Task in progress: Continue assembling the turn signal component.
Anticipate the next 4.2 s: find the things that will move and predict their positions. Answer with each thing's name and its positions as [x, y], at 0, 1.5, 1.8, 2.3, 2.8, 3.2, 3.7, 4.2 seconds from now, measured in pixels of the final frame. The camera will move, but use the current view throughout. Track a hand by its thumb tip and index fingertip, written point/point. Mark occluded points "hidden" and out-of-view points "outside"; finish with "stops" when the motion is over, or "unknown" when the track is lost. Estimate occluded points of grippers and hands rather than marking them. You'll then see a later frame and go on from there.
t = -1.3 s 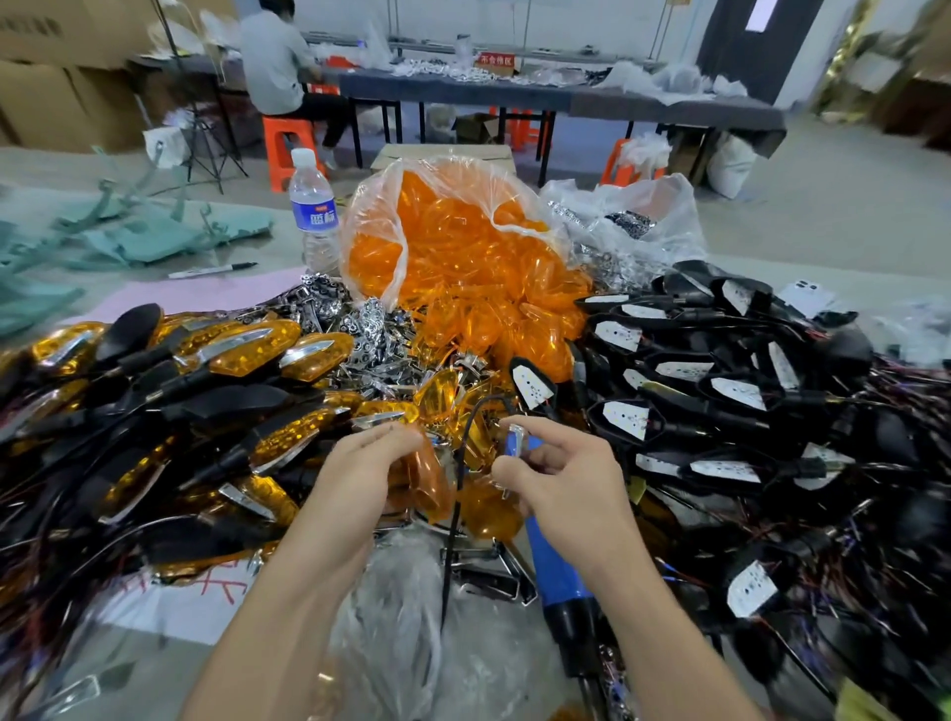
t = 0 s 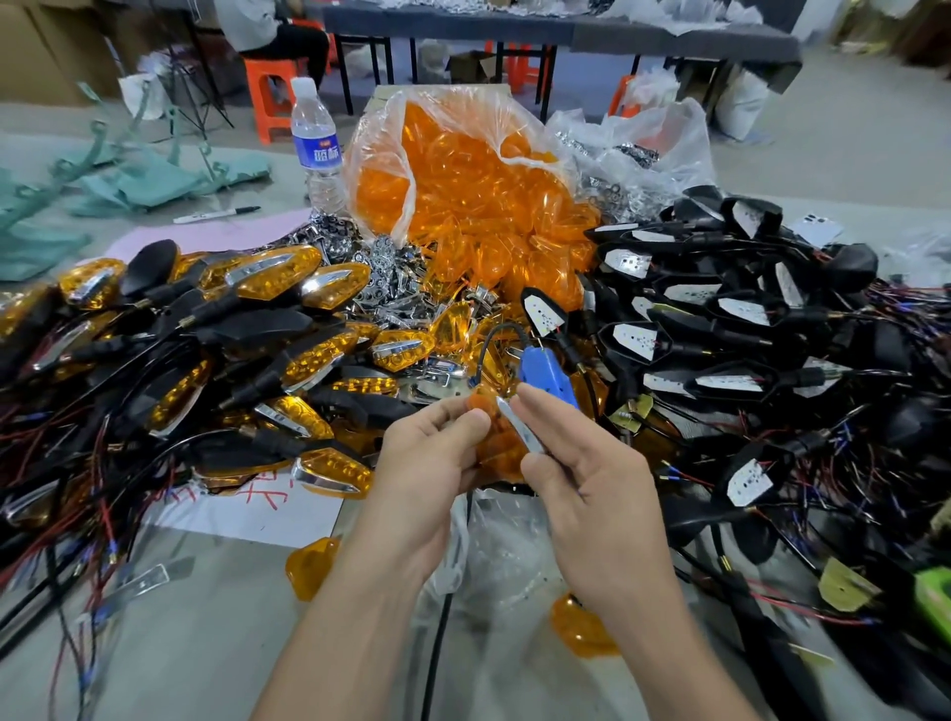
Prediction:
amber plastic lens cover: [496, 439] [519, 422] [518, 425] [506, 452] [507, 438] [504, 448] [509, 436] [500, 433]
chrome trim strip: [520, 425] [535, 422] [536, 420] [520, 439] [520, 436] [519, 438] [514, 445] [510, 445]
left hand: [482, 416]/[502, 407] [515, 419]/[528, 399] [511, 418]/[525, 399] [498, 439]/[519, 426] [499, 434]/[515, 410] [496, 433]/[514, 418] [505, 427]/[504, 423] [492, 419]/[489, 414]
right hand: [528, 459]/[517, 389] [529, 435]/[540, 403] [534, 426]/[530, 404] [526, 440]/[511, 427] [520, 441]/[521, 415] [506, 440]/[522, 433] [500, 449]/[489, 451] [512, 466]/[497, 451]

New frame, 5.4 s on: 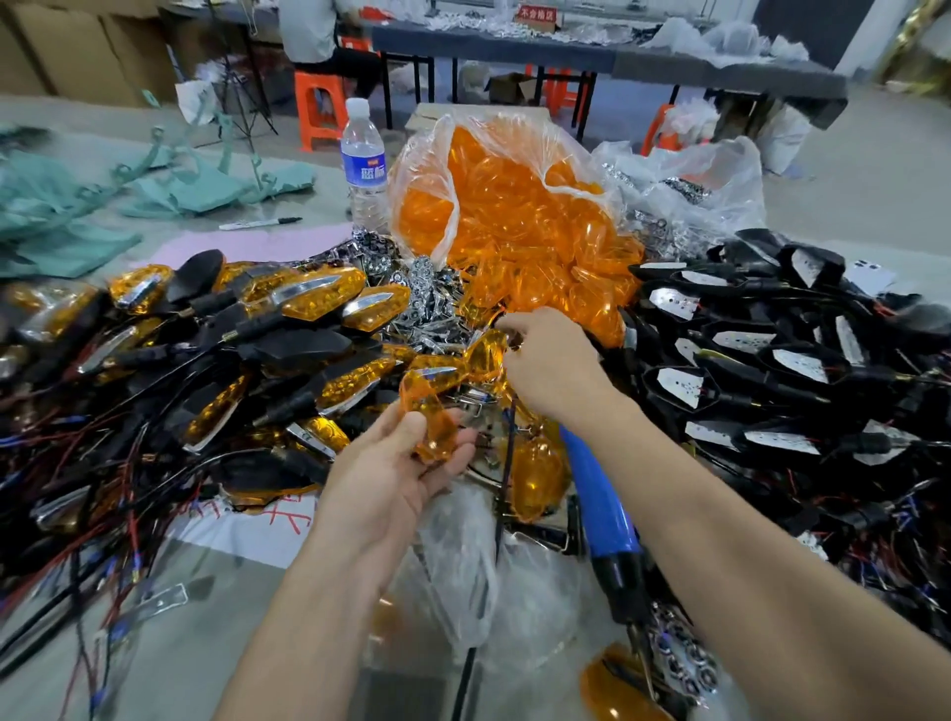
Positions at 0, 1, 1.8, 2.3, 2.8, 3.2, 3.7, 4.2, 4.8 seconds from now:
amber plastic lens cover: [428, 418] [560, 472] [548, 500] stops
chrome trim strip: hidden [552, 470] [545, 498] stops
black turn signal housing with cable: hidden [573, 353] [473, 422] [452, 425] [446, 409] [448, 405] [448, 388] [525, 405] [527, 428]
chrome multi-hole reflector insert: hidden hidden hidden hidden hidden hidden [461, 269] [564, 386] [553, 423]
left hand: [418, 416]/[430, 397] [570, 502]/[549, 429] [468, 429]/[491, 418] [450, 414]/[472, 406] [445, 400]/[467, 402] [446, 394]/[467, 388] [447, 378]/[469, 378] [529, 379]/[551, 387] [540, 389]/[563, 394]
right hand: [517, 348]/[501, 326] [585, 365]/[593, 348] [561, 396]/[542, 397] [502, 347]/[475, 347] [452, 336]/[436, 317] [428, 310]/[433, 308] [470, 293]/[475, 285] [579, 399]/[562, 416] [561, 437]/[560, 434]

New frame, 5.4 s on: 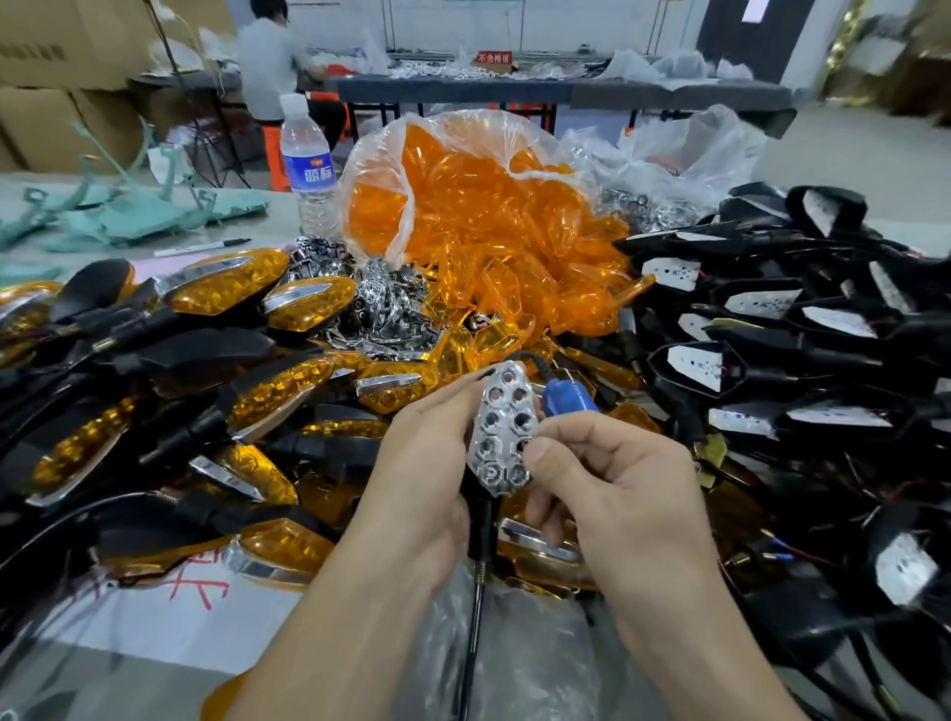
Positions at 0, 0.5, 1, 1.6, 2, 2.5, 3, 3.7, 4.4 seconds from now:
amber plastic lens cover: [538, 553] [538, 553] [538, 553] [538, 553] [538, 553] [538, 553] [538, 553] [586, 412] [522, 418]
chrome trim strip: [538, 544] [538, 544] [538, 544] [538, 544] [538, 544] [538, 544] [538, 544] [610, 412] [543, 420]
black turn signal housing with cable: [493, 439] [505, 443] [504, 441] [538, 427] [516, 422] [483, 410] [480, 425] [495, 432] [499, 442]
chrome multi-hole reflector insert: [504, 427] [510, 437] [502, 434] [537, 420] [516, 415] [482, 401] [480, 417] [495, 425] [494, 434]
left hand: [501, 372]/[535, 371] [492, 382]/[540, 378] [514, 408]/[543, 368] [529, 390]/[552, 366] [508, 419]/[529, 369] [492, 416]/[507, 387] [486, 433]/[494, 389] [521, 443]/[523, 388] [520, 457]/[535, 383]
right hand: [525, 448]/[519, 454] [521, 447]/[529, 453] [513, 448]/[540, 464] [537, 442]/[538, 431] [516, 468]/[510, 433] [575, 437]/[572, 412] [504, 597]/[490, 528] [622, 405]/[605, 374] [532, 456]/[533, 409]

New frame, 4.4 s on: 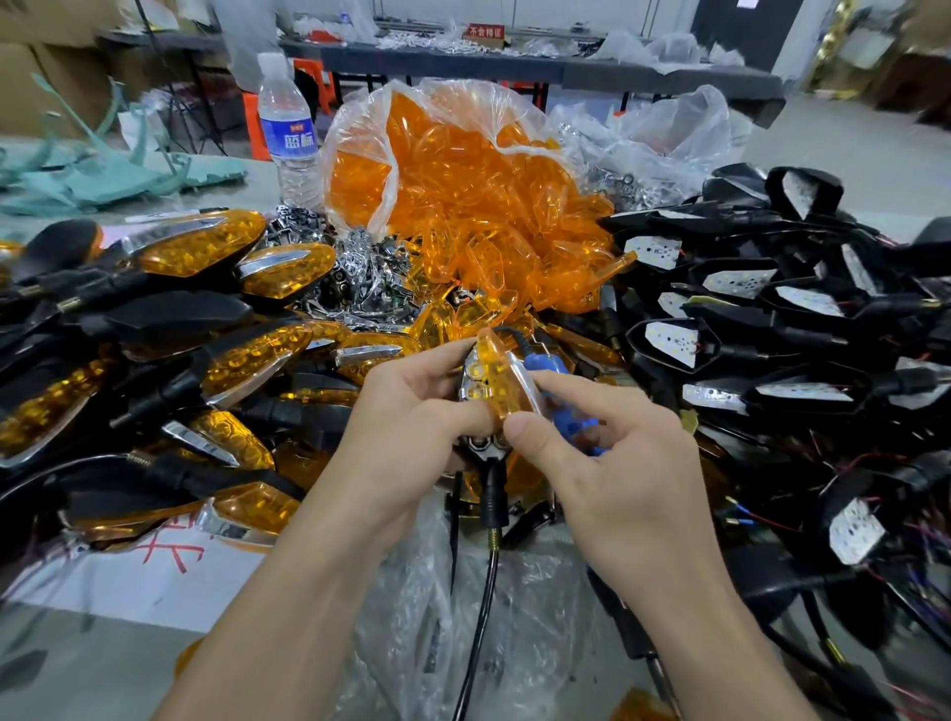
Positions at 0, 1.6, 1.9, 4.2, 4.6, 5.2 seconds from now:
amber plastic lens cover: [504, 381] [505, 414] [504, 384] [547, 392] [542, 396] [617, 364]
chrome trim strip: [525, 384] [514, 427] [502, 417] [559, 410] [556, 414] [615, 389]
black turn signal housing with cable: [481, 409] [504, 432] [522, 408] [538, 417] [532, 419] [576, 362]
left hand: [502, 424]/[518, 352] [498, 373]/[505, 345] [495, 361]/[514, 330] unknown
right hand: [513, 420]/[515, 375] [473, 445]/[486, 380] [502, 428]/[538, 370] [549, 406]/[533, 390] [547, 417]/[526, 392] [607, 371]/[555, 367]

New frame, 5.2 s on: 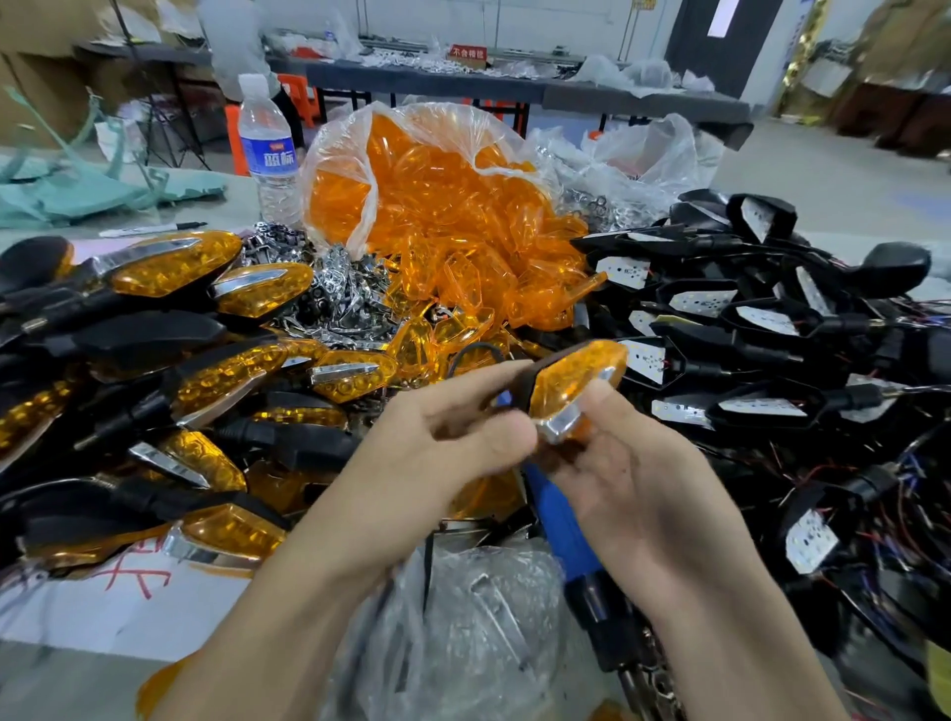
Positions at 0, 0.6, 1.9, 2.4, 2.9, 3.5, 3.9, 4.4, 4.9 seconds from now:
amber plastic lens cover: [576, 384] [564, 414] [540, 404] [573, 429] [542, 421] [558, 406] [569, 392] [552, 409] [515, 405]
chrome trim strip: [574, 409] [555, 445] [526, 427] [549, 414] [542, 400] [558, 394] [549, 397] [536, 400] [493, 411]
black turn signal housing with cable: [541, 381] [534, 399] [534, 376] [557, 465] [547, 456] [543, 442] [569, 421] [559, 442] [551, 404]
left hand: [534, 433]/[555, 367] [533, 482]/[546, 372] [537, 433]/[498, 350] [546, 393]/[513, 522] [505, 381]/[493, 530] [565, 486]/[577, 366] [566, 469]/[574, 362] [540, 425]/[546, 373] [527, 442]/[527, 369]
right hand: [570, 389]/[523, 385] [571, 427]/[551, 358] [530, 422]/[545, 353] [557, 405]/[570, 434] [585, 403]/[541, 407] [577, 411]/[547, 398] [571, 441]/[561, 369] [553, 445]/[552, 353] [535, 415]/[510, 376]

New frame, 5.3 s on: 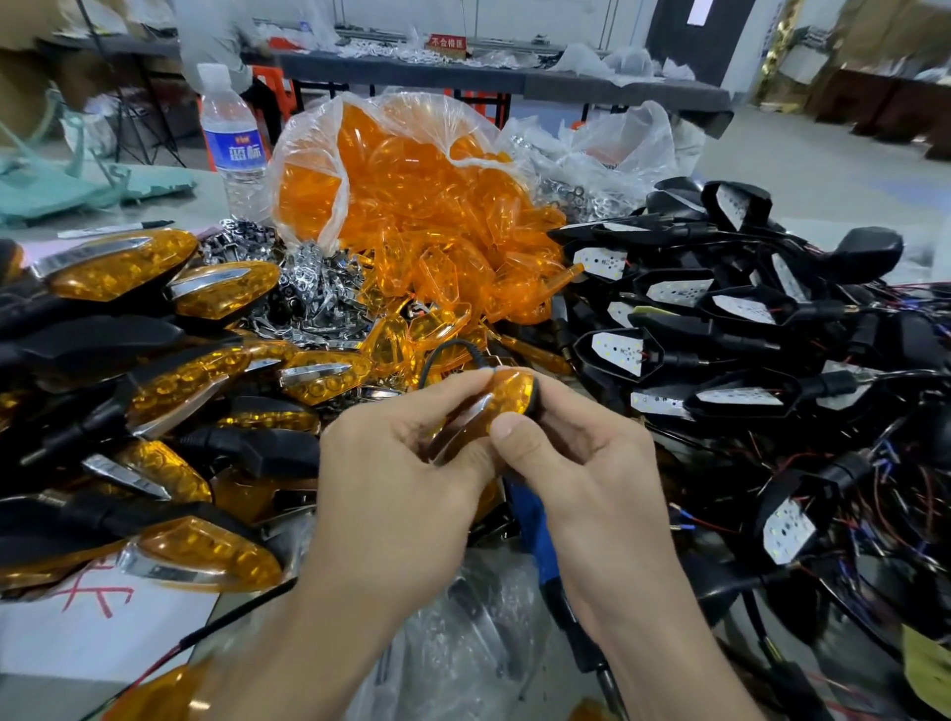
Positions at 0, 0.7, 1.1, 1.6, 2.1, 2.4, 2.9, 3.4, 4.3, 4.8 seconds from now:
amber plastic lens cover: [487, 410] [524, 415] [525, 418] [586, 426] [539, 399] [514, 417] [506, 395] [233, 324] hidden hidden
chrome trim strip: [465, 418] [519, 439] [519, 442] hidden hidden hidden [506, 380] hidden hidden hidden
black turn signal housing with cable: [523, 404] [506, 393] [507, 391] [527, 413] [514, 427] [508, 447] [502, 426] [256, 353] [266, 408] [305, 429]
left hand: [518, 430]/[538, 369] [535, 448]/[536, 371] [532, 452]/[543, 372] [523, 467]/[523, 361] [504, 475]/[511, 371] [504, 491]/[513, 379] [509, 463]/[501, 369] [247, 394]/[249, 312] [227, 416]/[279, 436] [283, 429]/[303, 427]
right hand: [498, 422]/[477, 388] [543, 422]/[518, 382] [544, 423]/[531, 369] [517, 444]/[521, 376] [513, 476]/[527, 352] [511, 493]/[540, 327] [519, 463]/[527, 364] [390, 501]/[355, 485] [349, 537]/[319, 554] [364, 561]/[350, 584]

